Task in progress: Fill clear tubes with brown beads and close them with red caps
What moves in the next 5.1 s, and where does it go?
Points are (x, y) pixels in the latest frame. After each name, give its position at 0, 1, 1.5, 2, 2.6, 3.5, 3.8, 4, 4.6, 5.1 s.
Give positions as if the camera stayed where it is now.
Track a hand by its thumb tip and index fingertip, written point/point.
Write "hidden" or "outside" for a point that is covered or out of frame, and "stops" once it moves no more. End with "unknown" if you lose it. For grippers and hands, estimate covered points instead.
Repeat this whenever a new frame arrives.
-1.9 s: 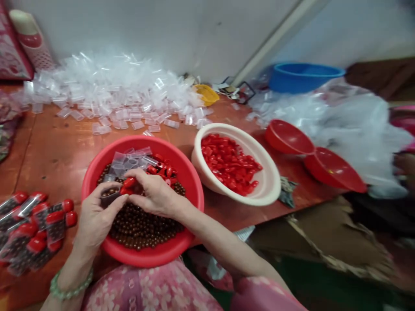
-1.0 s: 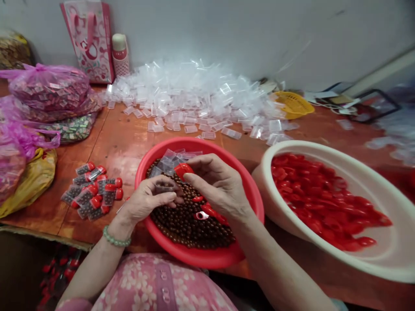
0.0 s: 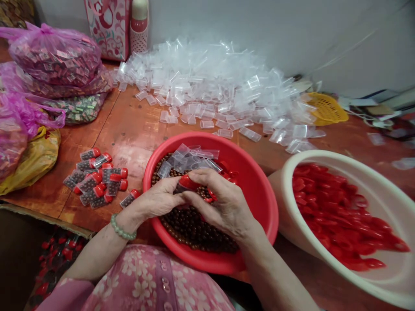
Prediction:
clear tube of brown beads: (181, 188) (180, 192) (83, 164) hidden hidden hidden hidden hidden hidden hidden
red cap: (188, 181) (182, 184) (86, 154) hidden hidden hidden hidden hidden hidden hidden
clear plastic tube: hidden hidden (178, 184) (178, 184) (196, 190) (183, 194) (179, 196) (187, 193) (185, 192) (187, 199)
left hand: (198, 200)/(205, 195) (204, 204)/(199, 202) (99, 160)/(94, 149) (166, 179)/(168, 172) (184, 191)/(186, 190) (180, 171)/(186, 167) (175, 180)/(187, 167) (181, 202)/(192, 173) (198, 201)/(202, 193) (195, 212)/(198, 210)
right hand: (185, 193)/(186, 182) (173, 201)/(176, 175) (220, 200)/(214, 193) (209, 214)/(209, 219) (195, 196)/(194, 188) (189, 207)/(181, 206) (176, 207)/(169, 193) (184, 204)/(175, 192) (202, 205)/(197, 183) (197, 209)/(208, 212)

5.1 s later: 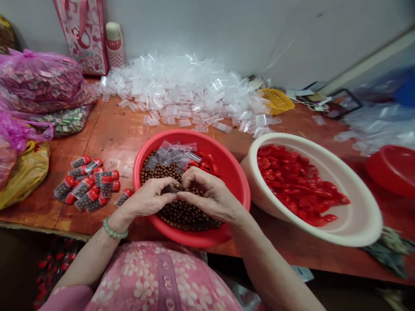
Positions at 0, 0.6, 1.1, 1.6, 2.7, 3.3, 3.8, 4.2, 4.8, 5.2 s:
clear plastic tube: (172, 187) (173, 184) (179, 185) (180, 188) (180, 186) (176, 183) (179, 189) (179, 190) (182, 191) (179, 189)
red cap: hidden hidden hidden (202, 181) (202, 172) (189, 187) (196, 185) (183, 171) (183, 176) (181, 171)
left hand: (180, 196)/(183, 195) (180, 190)/(182, 190) (197, 198)/(196, 181) (195, 204)/(193, 182) (196, 201)/(192, 180) (193, 195)/(192, 182) (174, 202)/(194, 183) (175, 204)/(195, 187) (188, 195)/(193, 190) (180, 178)/(189, 185)
right hand: (179, 192)/(189, 193) (177, 188)/(193, 190) (208, 190)/(205, 184) (201, 184)/(195, 181) (199, 175)/(199, 168) (192, 194)/(182, 174) (199, 191)/(193, 176) (185, 175)/(183, 169) (185, 175)/(181, 174) (183, 172)/(178, 169)

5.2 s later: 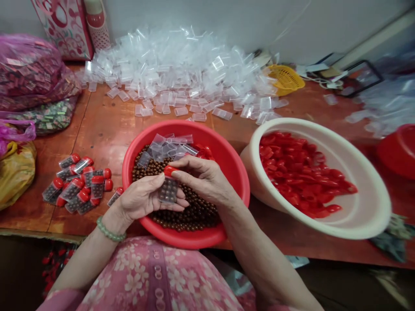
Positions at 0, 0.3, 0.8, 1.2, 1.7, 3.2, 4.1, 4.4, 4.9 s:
left hand: (168, 181)/(179, 187) (174, 198)/(183, 188) (178, 195)/(180, 189) (180, 192)/(178, 189) (177, 184)/(175, 188) (63, 244)/(74, 237) (116, 203)/(116, 196) (109, 196)/(106, 185) (141, 176)/(147, 166)
right hand: (172, 173)/(168, 170) (174, 169)/(174, 166) (172, 172)/(169, 169) (171, 174)/(168, 173) (157, 203)/(163, 171) (159, 197)/(152, 189) (154, 181)/(150, 177) (148, 167)/(140, 161) (155, 174)/(151, 175)

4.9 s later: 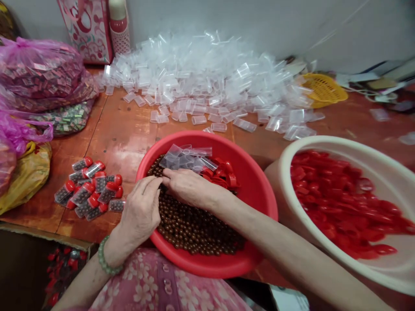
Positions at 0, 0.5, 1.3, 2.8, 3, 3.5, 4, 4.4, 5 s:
clear plastic tube: hidden hidden (178, 201) (175, 195) (180, 194) (181, 198) (181, 196) (174, 190) (185, 206)
red cap: hidden hidden hidden hidden hidden hidden hidden (217, 187) (202, 197)
left hand: (156, 190)/(163, 179) (154, 191)/(165, 182) (179, 210)/(189, 186) (179, 203)/(186, 193) (180, 201)/(184, 193) (190, 213)/(194, 204) (191, 202)/(194, 195) (191, 198)/(188, 192) (194, 209)/(198, 207)
right hand: (169, 186)/(164, 185) (165, 210)/(154, 204) (181, 219)/(168, 191) (183, 201)/(191, 202) (184, 205)/(200, 208) (240, 189)/(237, 189) (215, 189)/(216, 189) (215, 188)/(214, 189) (206, 199)/(203, 173)

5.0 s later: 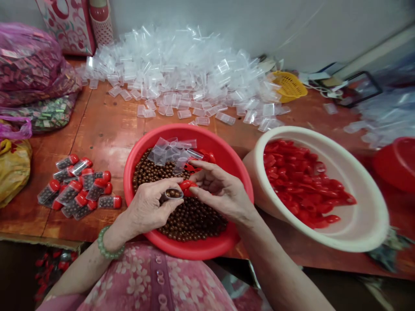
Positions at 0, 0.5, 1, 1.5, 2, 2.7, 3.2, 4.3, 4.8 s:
clear plastic tube: (172, 196) (175, 196) (162, 187) (163, 189) (163, 188) (163, 192) (160, 189) (161, 197) hidden
red cap: (187, 187) (186, 186) (178, 188) (173, 191) (171, 173) (160, 183) (158, 179) hidden hidden
left hand: (180, 198)/(184, 195) (182, 200)/(186, 199) (181, 194)/(181, 185) (179, 195)/(179, 194) (182, 203)/(182, 190) (177, 203)/(174, 165) (180, 195)/(173, 163) (154, 175)/(168, 174) unknown
right hand: (191, 188)/(188, 164) (185, 189)/(182, 185) (185, 190)/(184, 187) (179, 200)/(171, 197) (174, 177)/(173, 169) (165, 190)/(161, 188) (154, 201)/(154, 174) (158, 199)/(150, 174) (203, 188)/(198, 185)

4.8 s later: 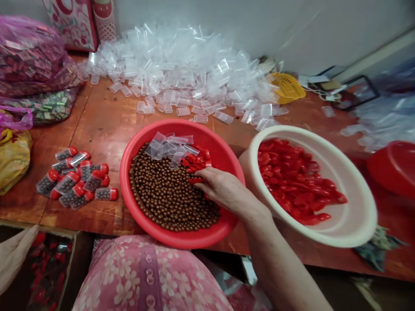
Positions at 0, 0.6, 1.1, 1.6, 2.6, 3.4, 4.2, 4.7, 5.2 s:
clear plastic tube: hidden (175, 158) (168, 170) (168, 196) (160, 176) (163, 179) (162, 179) (159, 179) (156, 182)
red cap: hidden hidden hidden hidden (196, 177) (181, 168) (175, 171) (164, 172) (159, 174)
right hand: (198, 182)/(193, 179) (174, 165)/(177, 161) (166, 169)/(166, 173) (160, 190)/(164, 193) (192, 177)/(185, 176) (182, 164)/(179, 161) (185, 177)/(177, 176) (176, 177)/(173, 177) (172, 181)/(166, 186)

